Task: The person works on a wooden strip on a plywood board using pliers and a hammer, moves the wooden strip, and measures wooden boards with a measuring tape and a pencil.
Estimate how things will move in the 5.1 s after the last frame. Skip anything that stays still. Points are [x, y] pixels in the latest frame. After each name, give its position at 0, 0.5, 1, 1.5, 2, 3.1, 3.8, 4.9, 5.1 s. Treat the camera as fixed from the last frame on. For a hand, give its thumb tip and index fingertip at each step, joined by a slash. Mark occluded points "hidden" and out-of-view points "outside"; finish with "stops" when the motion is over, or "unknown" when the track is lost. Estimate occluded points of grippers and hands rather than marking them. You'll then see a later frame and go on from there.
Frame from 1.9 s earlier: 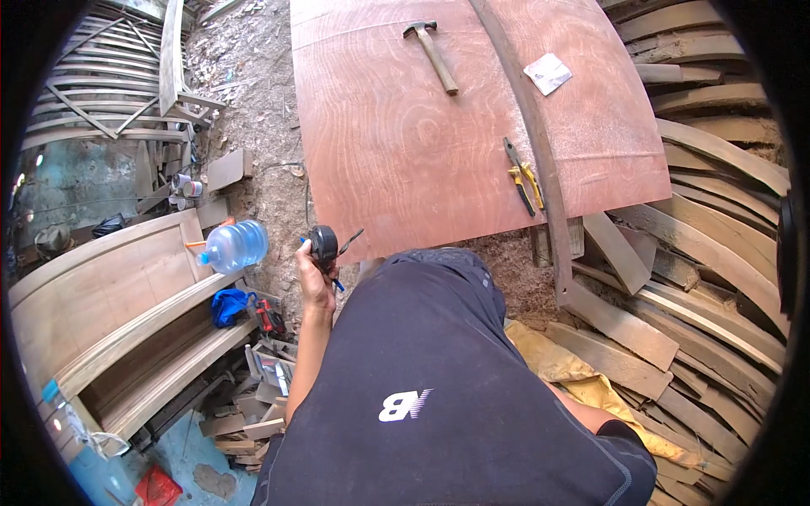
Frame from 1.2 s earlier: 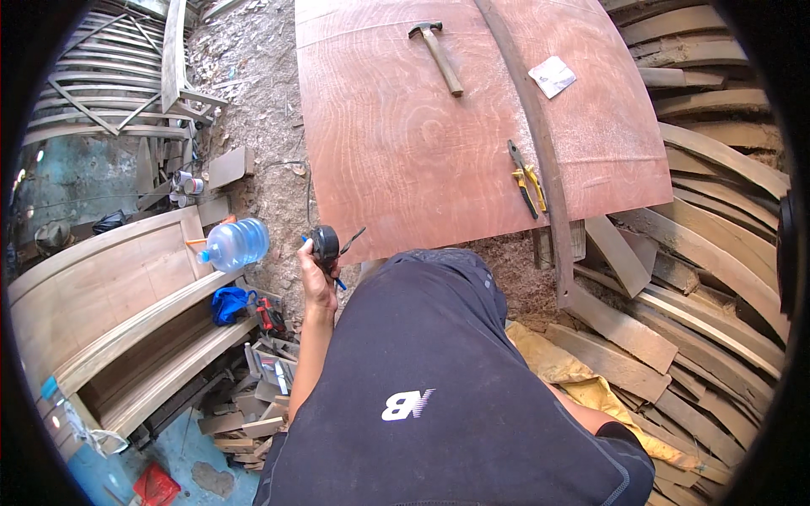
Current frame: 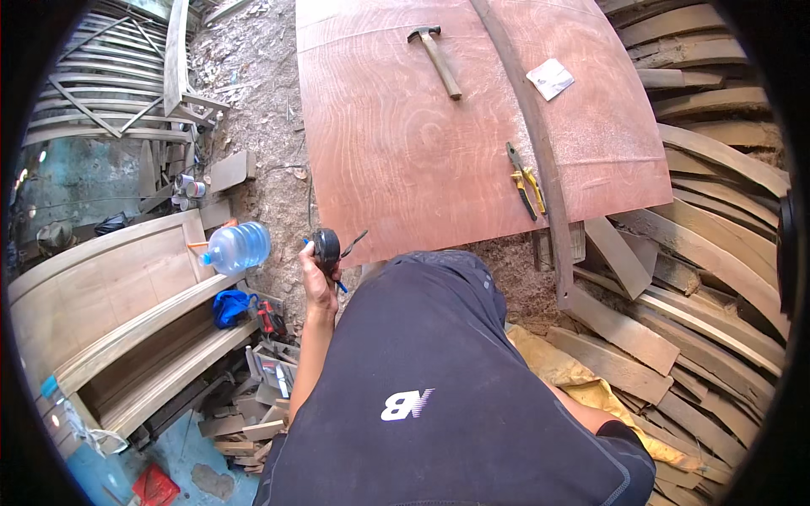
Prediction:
black tape measure with yellow blade: [327, 247] [328, 248] [358, 241] [406, 238] [401, 237] [438, 207] [447, 207] [447, 207] [451, 213]
blue pencil: [337, 282] [339, 284] [358, 263] [382, 236] [375, 245] [346, 239] [371, 228] [353, 192] [329, 250]
left hand: [305, 242]/[327, 248] [307, 242]/[330, 249] [345, 236]/[357, 235] [398, 241]/[407, 219] [397, 248]/[400, 229] [350, 215]/[367, 205] [364, 208]/[374, 179] [326, 173]/[340, 165] [304, 210]/[310, 204]
right hand: [489, 333]/[475, 335] [487, 333]/[476, 341] [500, 270]/[506, 282] [425, 226]/[396, 209] [412, 242]/[393, 209] [421, 219]/[434, 195] [393, 225]/[386, 216] [363, 207]/[368, 195] [429, 220]/[430, 190]

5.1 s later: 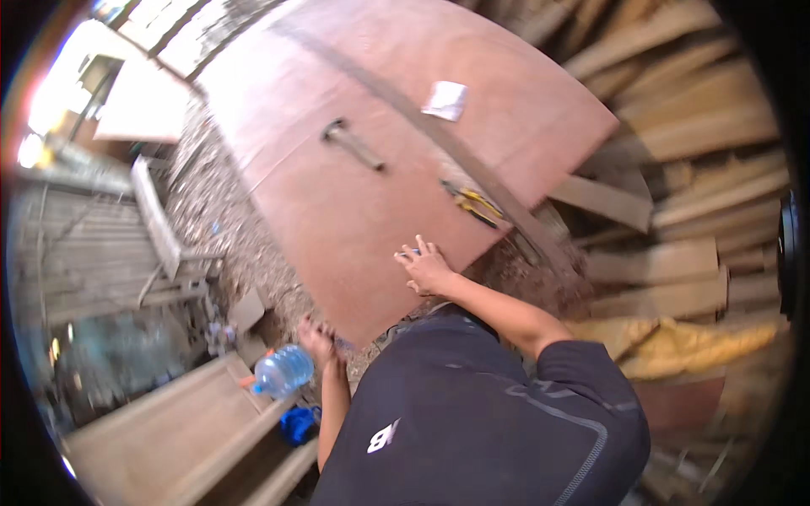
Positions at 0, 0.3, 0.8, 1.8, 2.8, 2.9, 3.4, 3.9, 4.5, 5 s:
black tape measure with yellow blade: [414, 267] [425, 271] [450, 434] outside outside outside [655, 486] [704, 423] [707, 417] [704, 429]
blue pencil: [339, 342] [344, 349] [408, 400] [517, 418] [577, 458] [572, 461] [561, 470] outside outside hidden
left hand: [305, 319]/[309, 312] [320, 317]/[330, 317] [435, 400]/[439, 393] [548, 406]/[542, 404] [597, 448]/[591, 447] [591, 450]/[586, 450] [580, 457]/[575, 448] outside outside outside
right hand: [406, 281]/[393, 257] [395, 282]/[390, 262] [436, 432]/[450, 412] [531, 503]/[546, 492] outside outside [653, 482]/[659, 475] [704, 421]/[708, 416] [707, 414]/[712, 408] [704, 426]/[709, 420]

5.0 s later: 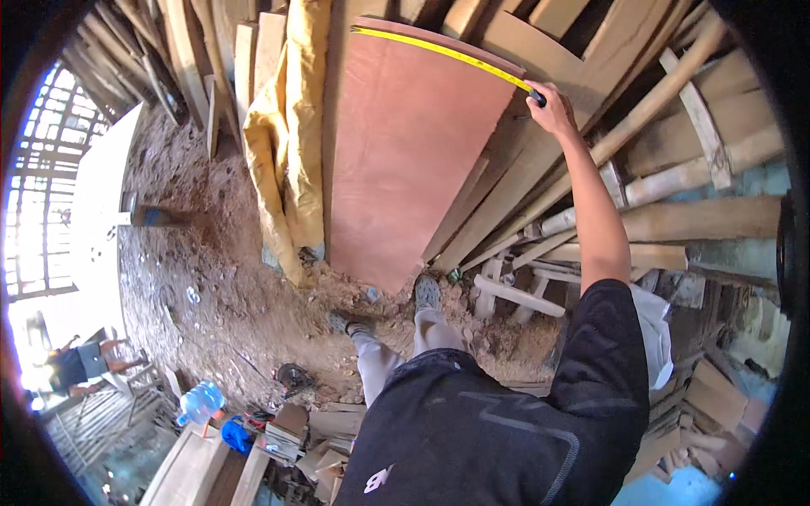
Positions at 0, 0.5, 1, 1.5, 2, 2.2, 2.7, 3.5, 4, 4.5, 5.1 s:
black tape measure with yellow blade: [538, 97] [536, 96] [536, 95] [539, 97] [540, 98] [538, 96] [537, 96] [398, 316] [348, 363] [347, 375] [347, 380]
blue pencil: hidden hidden hidden hidden hidden hidden hidden [358, 337] [363, 356] hidden hidden
left hand: [355, 427]/[359, 432] [344, 427]/[347, 432] [342, 426]/[343, 430] [343, 427]/[344, 430] [344, 426]/[345, 429] [345, 427]/[345, 429] [346, 427]/[346, 428] [334, 310]/[345, 299] [313, 331]/[325, 333] [312, 348]/[321, 350] [314, 352]/[322, 353]
right hand: [530, 96]/[527, 79] [531, 94]/[527, 78] [533, 94]/[528, 77] [534, 95]/[531, 79] [534, 95]/[531, 79] [534, 95]/[531, 78] [533, 95]/[530, 79] [390, 325]/[381, 309] [471, 161]/[477, 158] [486, 125]/[487, 126] [486, 123]/[488, 127]

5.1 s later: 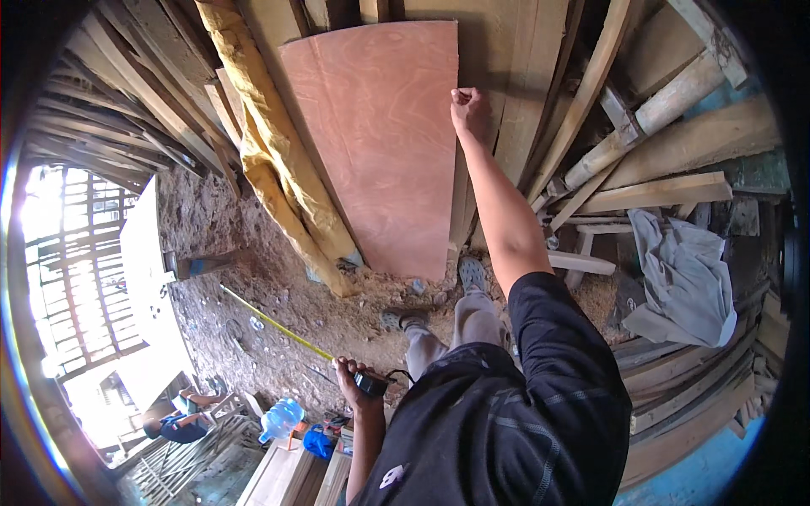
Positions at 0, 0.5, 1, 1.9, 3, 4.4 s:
black tape measure with yellow blade: [370, 383] [373, 384] [374, 382] [377, 375] [442, 287] [511, 25]
blue pencil: hidden hidden hidden hidden [361, 288] [391, 411]
left hand: [335, 361]/[343, 361] [339, 362]/[347, 363] [339, 360]/[347, 362] [342, 353]/[350, 353] [359, 273]/[373, 262] [393, 400]/[397, 400]
right hand: [455, 90]/[461, 93] [458, 66]/[465, 65] [464, 54]/[467, 55] [467, 65]/[467, 60] [435, 289]/[420, 270] [502, 23]/[494, 15]

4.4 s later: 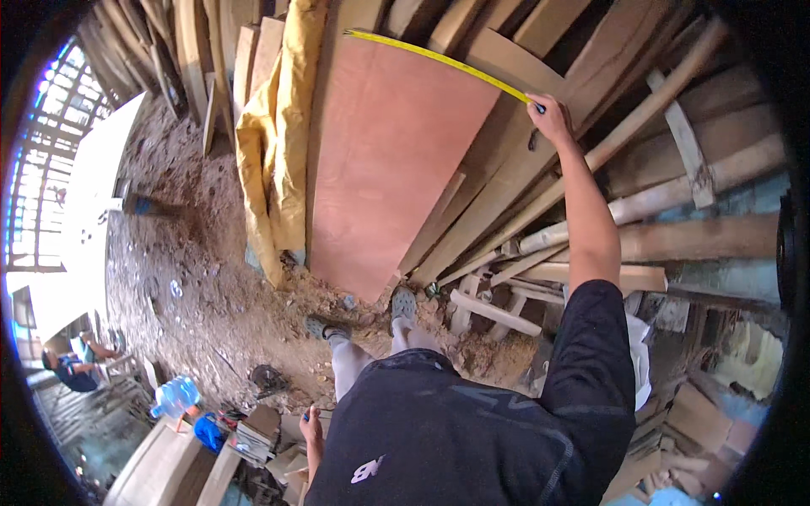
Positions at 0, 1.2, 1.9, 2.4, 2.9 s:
black tape measure with yellow blade: [538, 108] [532, 121] [272, 327] [179, 331] [128, 299]
blue pencil: [308, 416] [303, 417] [266, 409] [221, 422] [194, 401]
left hand: [312, 405]/[315, 406] [307, 409]/[308, 409] [262, 401]/[266, 402] [220, 415]/[219, 412] [192, 395]/[193, 393]
right hand: [532, 103]/[529, 93] [510, 112]/[507, 100] [264, 325]/[262, 324] [173, 329]/[174, 329] [125, 300]/[127, 301]

